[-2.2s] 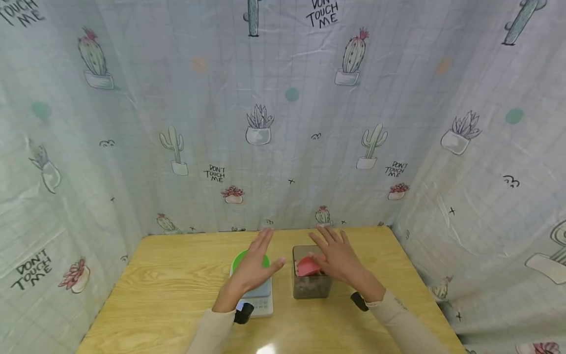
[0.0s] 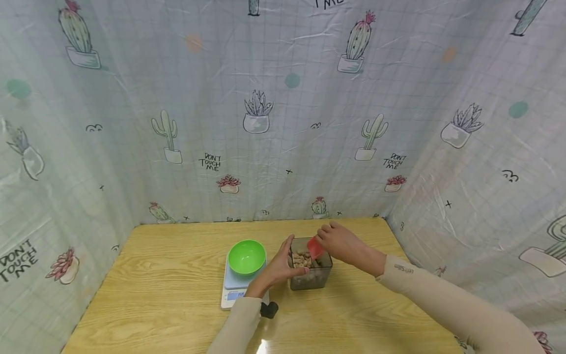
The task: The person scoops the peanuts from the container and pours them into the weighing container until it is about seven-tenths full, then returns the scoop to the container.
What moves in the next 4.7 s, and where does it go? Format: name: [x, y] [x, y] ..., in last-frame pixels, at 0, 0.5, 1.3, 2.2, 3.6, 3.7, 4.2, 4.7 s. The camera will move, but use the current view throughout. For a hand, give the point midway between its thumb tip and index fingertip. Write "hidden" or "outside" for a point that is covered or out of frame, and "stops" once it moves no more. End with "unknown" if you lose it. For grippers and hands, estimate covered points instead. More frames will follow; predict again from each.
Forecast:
pink plastic scoop: [316, 247] [314, 250] [308, 253] [313, 248] [299, 229] [295, 229] [275, 235] [264, 243]
right hand: [322, 242] [319, 245] [315, 253] [324, 250] [308, 231] [305, 232] [284, 236] [272, 243]

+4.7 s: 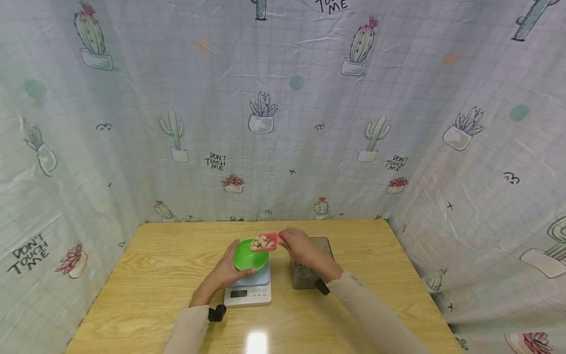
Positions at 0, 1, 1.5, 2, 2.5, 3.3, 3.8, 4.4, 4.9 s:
pink plastic scoop: [267, 242] [262, 246] [264, 242] [272, 237] [300, 234] [319, 245] [319, 248] [313, 252] [311, 254]
left hand: [244, 255] [243, 256] [242, 255] [244, 246] [265, 242] [303, 252] stops
right hand: [275, 242] [271, 240] [273, 237] [284, 237] [311, 237] [330, 245] [326, 244] [317, 249] [319, 250]

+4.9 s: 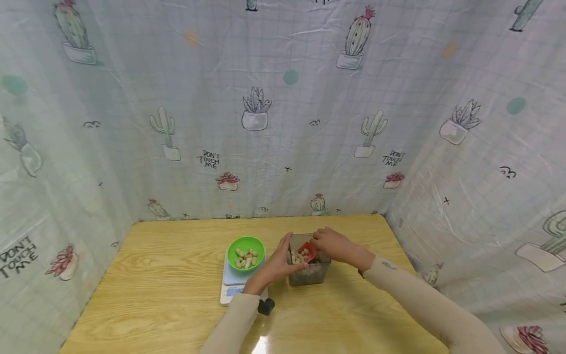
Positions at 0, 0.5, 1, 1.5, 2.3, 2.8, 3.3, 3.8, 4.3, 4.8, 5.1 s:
pink plastic scoop: [307, 252] [306, 252] [305, 248] [307, 248] [315, 234] [313, 224] [295, 218] [278, 222] [261, 234] [257, 243] [255, 246]
left hand: [298, 248] [298, 248] [298, 248] [298, 248] [296, 247] [287, 240] [263, 232] [240, 236] unknown
right hand: [315, 248] [312, 250] [312, 249] [315, 248] [325, 237] [325, 227] [306, 221] [289, 225] [270, 235] [265, 241] [263, 244]

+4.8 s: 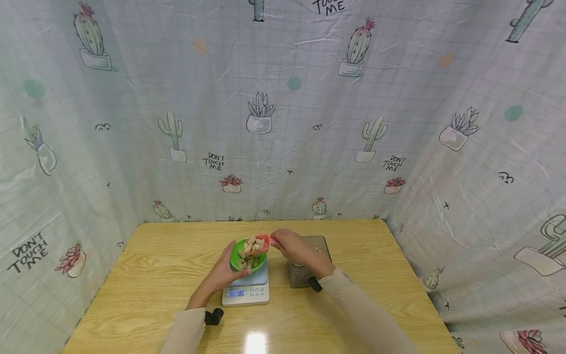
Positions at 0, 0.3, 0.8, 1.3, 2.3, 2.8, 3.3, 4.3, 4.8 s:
pink plastic scoop: [260, 244] [258, 247] [256, 250] [259, 246] [269, 235] [287, 233] [310, 234] [317, 246] [313, 254]
left hand: [240, 256] [241, 256] [241, 256] [241, 256] [240, 251] [256, 241] [284, 242] [300, 249] [300, 248]
right hand: [268, 243] [266, 245] [263, 247] [265, 239] [280, 235] [299, 235] [322, 237] [325, 241] [319, 250]

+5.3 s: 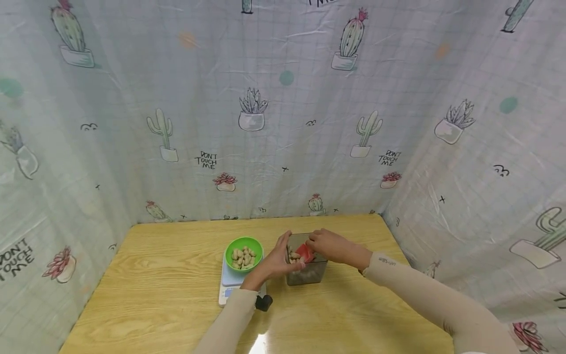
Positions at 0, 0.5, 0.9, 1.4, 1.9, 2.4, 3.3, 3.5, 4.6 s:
pink plastic scoop: [306, 253] [303, 253] [303, 251] [301, 251] [303, 250] [300, 252] [305, 244] [306, 244] [316, 231]
right hand: [311, 250] [306, 252] [309, 250] [307, 251] [313, 248] [304, 251] [315, 244] [316, 244] [328, 231]

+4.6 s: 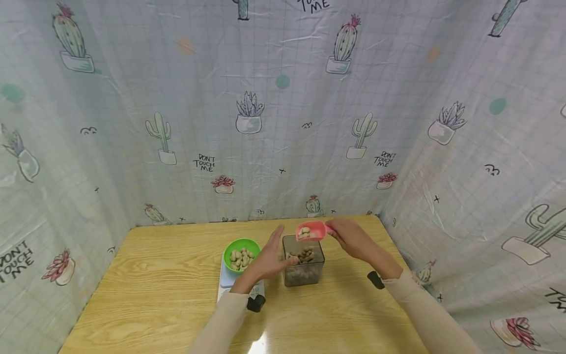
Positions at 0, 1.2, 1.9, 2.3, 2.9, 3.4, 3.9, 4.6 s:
pink plastic scoop: [313, 231] [277, 231] [258, 244] [254, 243] [256, 238] [262, 236] [272, 229] [299, 225]
left hand: [289, 242] [239, 243] [237, 253] [236, 254] unknown
right hand: [324, 231] [288, 230] [268, 241] [262, 240] [261, 232] [270, 232] [283, 229] [311, 227]

